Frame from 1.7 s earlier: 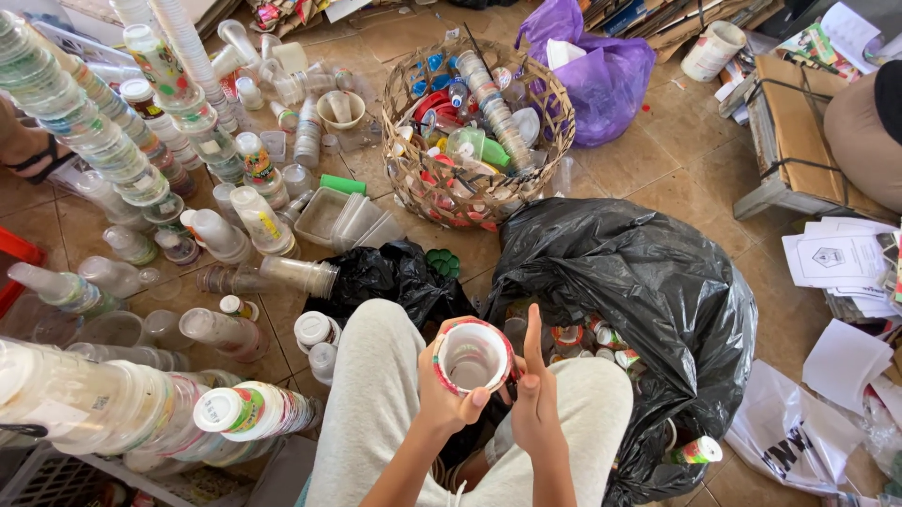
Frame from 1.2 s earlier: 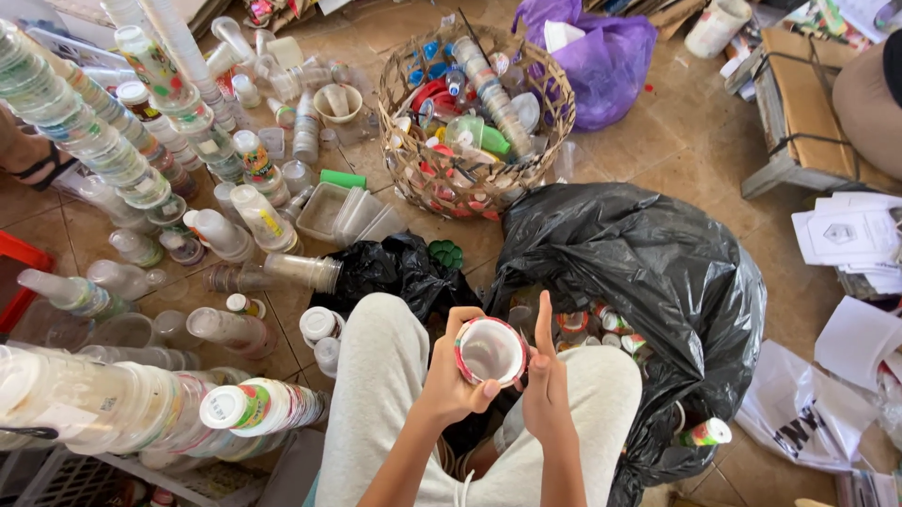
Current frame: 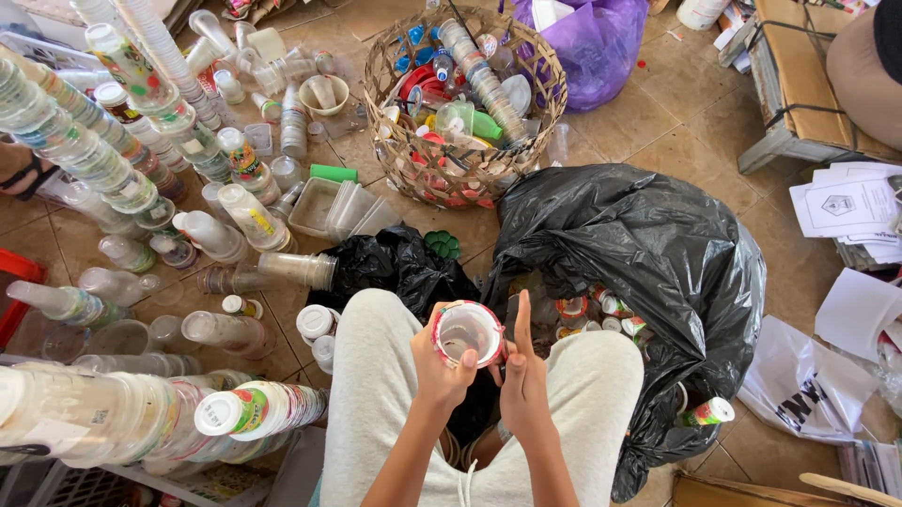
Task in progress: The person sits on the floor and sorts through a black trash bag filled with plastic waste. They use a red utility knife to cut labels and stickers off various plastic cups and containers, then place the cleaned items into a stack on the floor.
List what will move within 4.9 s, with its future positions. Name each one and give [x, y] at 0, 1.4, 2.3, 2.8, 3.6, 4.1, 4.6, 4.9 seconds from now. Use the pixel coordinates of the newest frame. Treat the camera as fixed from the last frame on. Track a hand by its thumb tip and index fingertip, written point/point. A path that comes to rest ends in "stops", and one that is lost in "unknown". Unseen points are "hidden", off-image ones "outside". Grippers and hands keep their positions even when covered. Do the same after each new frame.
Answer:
red utility knife: [512, 321] [515, 355] [528, 366] [521, 363] [534, 370] [538, 367] [532, 360] [523, 362]
left hand: [479, 349]/[473, 315] [454, 326]/[480, 346] [475, 367]/[490, 337] [473, 365]/[491, 332] [462, 337]/[484, 338] [472, 335]/[485, 326] [482, 336]/[475, 303] [495, 347]/[479, 305]
right hand: [519, 346]/[528, 293] [504, 360]/[507, 333] [521, 366]/[541, 318] [529, 364]/[545, 311] [499, 356]/[506, 334] [507, 348]/[510, 336] [508, 344]/[512, 335] [501, 348]/[504, 341]

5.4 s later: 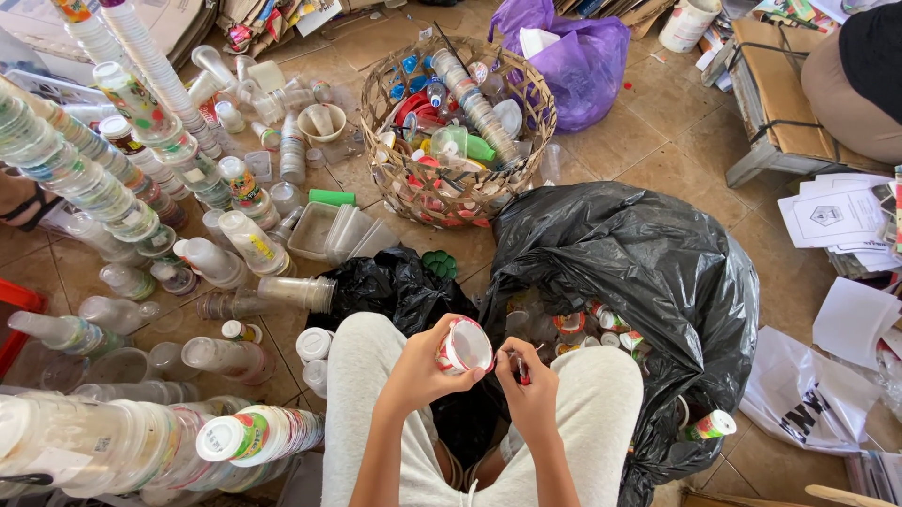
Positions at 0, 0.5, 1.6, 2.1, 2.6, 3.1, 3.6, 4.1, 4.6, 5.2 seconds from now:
white plastic cup with red and yellow label: [464, 348] [456, 372] [402, 331] [424, 344] [426, 354] [446, 413] [427, 350] [425, 361] [442, 349] [425, 336]
red utility knife: [519, 368] [516, 356] [478, 335] [490, 344] [487, 361] [488, 311] [464, 316] [500, 345] [520, 334] [473, 357]
left hand: [478, 376]/[470, 330] [466, 399]/[462, 364] [420, 346]/[407, 334] [442, 367]/[433, 329] [442, 382]/[436, 340] [451, 445]/[451, 408] [441, 376]/[422, 331] [448, 380]/[413, 338] [459, 370]/[427, 333] [429, 331]/[416, 315]
right hand: [499, 358]/[500, 352] [497, 348]/[497, 345] [447, 325]/[442, 323] [462, 328]/[457, 332] [461, 342]/[461, 342] [470, 298]/[468, 298] [446, 311]/[448, 303] [468, 338]/[448, 304] [482, 319]/[466, 282] [486, 330]/[461, 302]

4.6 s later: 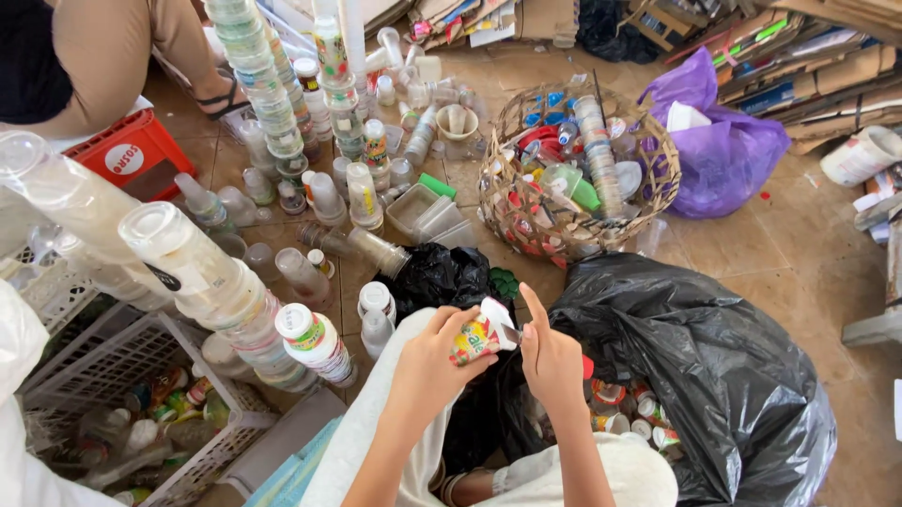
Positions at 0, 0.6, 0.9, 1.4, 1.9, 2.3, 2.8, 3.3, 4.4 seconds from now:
white plastic cup with red and yellow label: [483, 334] [475, 314] [477, 307] [481, 322] [468, 316] [477, 316] [488, 320] [488, 320] [454, 310]
red utility knife: [558, 355] [506, 356] [517, 355] [527, 345] [508, 353] [514, 345] [520, 343] [523, 337] [534, 354]
left hand: [490, 359]/[476, 315] [480, 312]/[474, 294] [480, 289]/[467, 282] [490, 312]/[476, 298] [475, 311]/[472, 293] [482, 311]/[483, 296] [501, 322]/[498, 307] [501, 324]/[500, 314] [430, 297]/[469, 306]
right hand: [529, 326]/[529, 289] [529, 338]/[515, 306] [549, 341]/[542, 310] [545, 333]/[546, 306] [531, 335]/[525, 309] [535, 329]/[542, 302] [540, 326]/[539, 302] [546, 317]/[545, 294] [519, 330]/[510, 335]

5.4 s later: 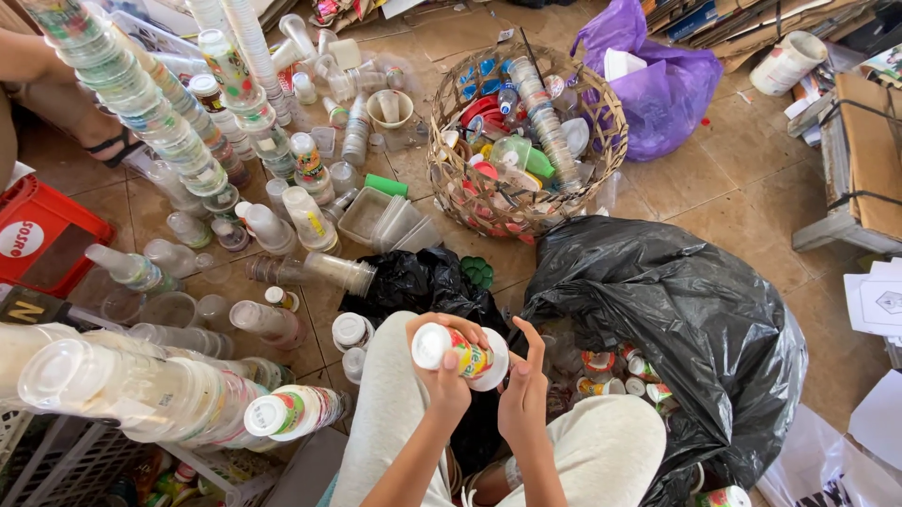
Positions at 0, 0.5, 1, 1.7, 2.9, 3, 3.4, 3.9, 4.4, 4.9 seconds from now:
white plastic cup with red and yellow label: [461, 353] [467, 370] [460, 360] [473, 366] [489, 338] [489, 340] [489, 335] [495, 347] [507, 359] [531, 386]
red utility knife: [510, 369] [507, 360] [509, 372] [517, 373] [527, 351] [529, 351] [536, 358] [559, 377] [613, 374] [640, 357]
left hand: [455, 352]/[443, 322] [463, 377]/[452, 338] [462, 373]/[450, 336] [474, 380]/[466, 341] [484, 309]/[489, 315] [487, 312]/[491, 319] [484, 306]/[486, 312] [501, 316]/[500, 323] [509, 323]/[511, 333] [537, 348]/[531, 357]
right hand: [526, 361]/[518, 320] [529, 348]/[505, 310] [536, 360]/[514, 315] [537, 359]/[515, 316] [535, 358]/[540, 306] [537, 355]/[546, 304] [540, 350]/[543, 311] [546, 366]/[570, 322] [541, 362]/[561, 308] [559, 387]/[555, 331]

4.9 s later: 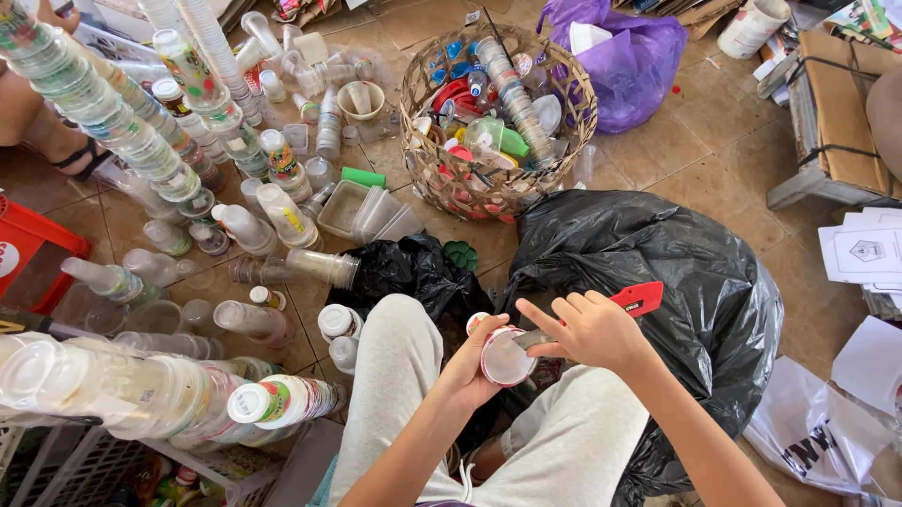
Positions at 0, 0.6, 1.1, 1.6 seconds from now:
white plastic cup with red and yellow label: [503, 352] [506, 355] [509, 358] [521, 365]
right hand: [526, 348]/[518, 295] [525, 362]/[512, 297] [526, 360]/[513, 298] [545, 364]/[519, 304]

